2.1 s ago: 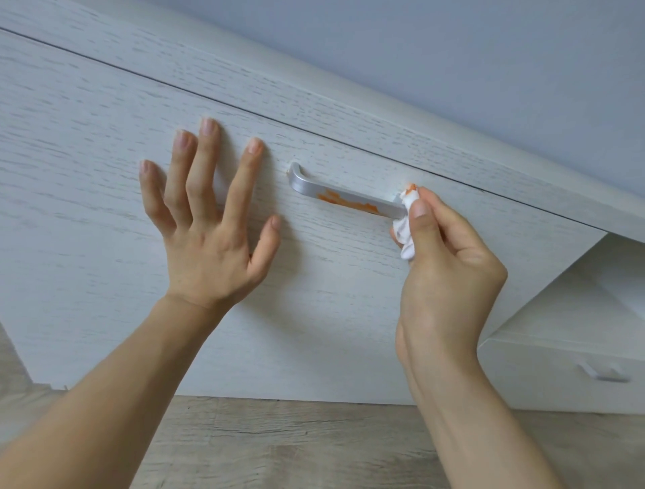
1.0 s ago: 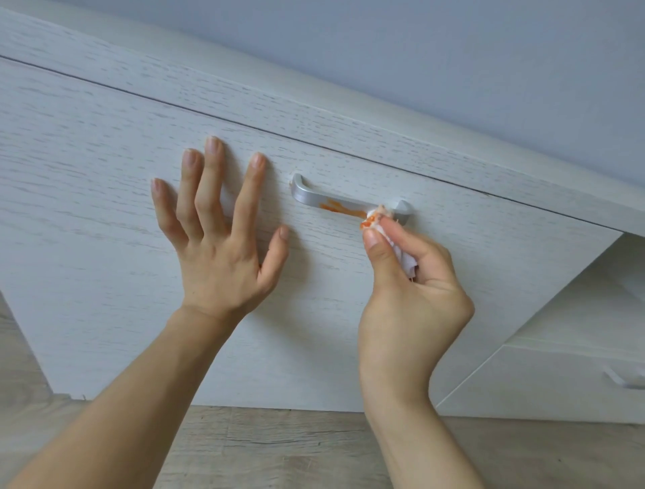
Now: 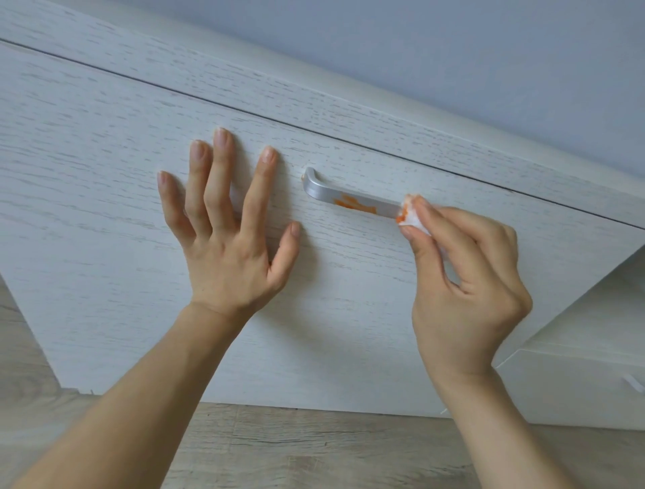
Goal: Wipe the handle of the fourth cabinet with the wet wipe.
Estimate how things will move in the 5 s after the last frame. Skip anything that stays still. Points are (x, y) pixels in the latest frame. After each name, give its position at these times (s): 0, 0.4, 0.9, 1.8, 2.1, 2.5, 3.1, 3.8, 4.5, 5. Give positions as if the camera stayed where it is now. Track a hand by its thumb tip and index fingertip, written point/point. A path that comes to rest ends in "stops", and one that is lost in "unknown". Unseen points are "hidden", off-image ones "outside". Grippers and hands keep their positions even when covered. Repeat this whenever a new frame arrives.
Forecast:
crumpled white wet wipe: (412, 217) (394, 211) (399, 212) (358, 200) (363, 197) (360, 201) (349, 196) (381, 202) (343, 198) (387, 183)
right hand: (419, 214)/(431, 197) (398, 205)/(399, 195) (409, 214)/(413, 200) (370, 202)/(370, 188) (373, 201)/(375, 185) (368, 202)/(371, 187) (355, 201)/(359, 183) (379, 201)/(387, 180) (328, 187)/(335, 165) (365, 165)/(373, 148)

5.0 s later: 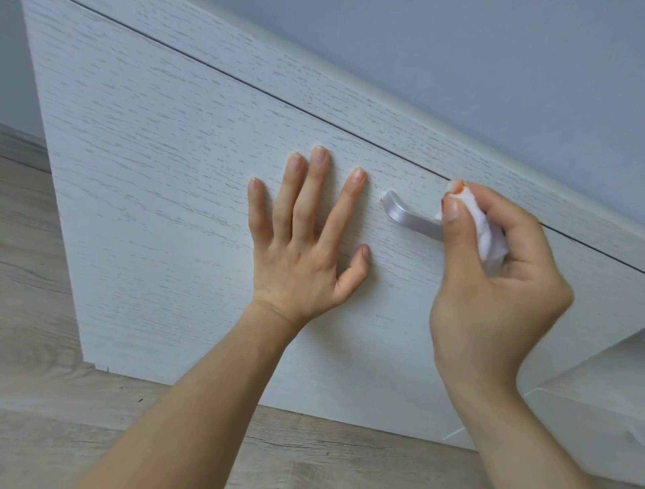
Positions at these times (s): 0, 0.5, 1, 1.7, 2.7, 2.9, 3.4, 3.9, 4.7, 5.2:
crumpled white wet wipe: (477, 222) (399, 227) (474, 250) (496, 265) (495, 265) (496, 267) (502, 268) (507, 271) (475, 263) (443, 244)
left hand: (362, 232)/(349, 159) (362, 232)/(350, 160) (358, 232)/(346, 162) (359, 229)/(342, 159) (357, 231)/(342, 157) (357, 230)/(343, 158) (357, 230)/(343, 158) (357, 230)/(343, 158) (358, 229)/(342, 159) (336, 232)/(340, 163)
right hand: (458, 201)/(467, 186) (383, 199)/(380, 194) (464, 238)/(470, 231) (522, 248)/(515, 238) (521, 252)/(511, 240) (518, 257)/(514, 241) (512, 252)/(504, 233) (504, 253)/(496, 236) (461, 247)/(469, 229) (427, 228)/(430, 207)

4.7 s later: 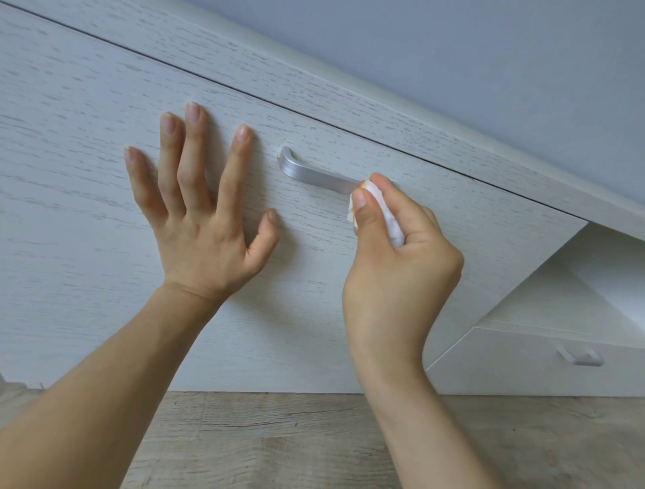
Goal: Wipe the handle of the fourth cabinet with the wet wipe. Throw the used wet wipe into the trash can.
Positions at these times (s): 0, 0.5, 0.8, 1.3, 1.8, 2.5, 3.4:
crumpled white wet wipe: (377, 210) (338, 194) (422, 123) outside hidden outside outside
left hand: (268, 194)/(232, 118) (244, 199)/(229, 123) (235, 100)/outside outside unknown
right hand: (361, 196)/(368, 177) (317, 178)/(321, 157) (407, 107)/(403, 94) outside unknown

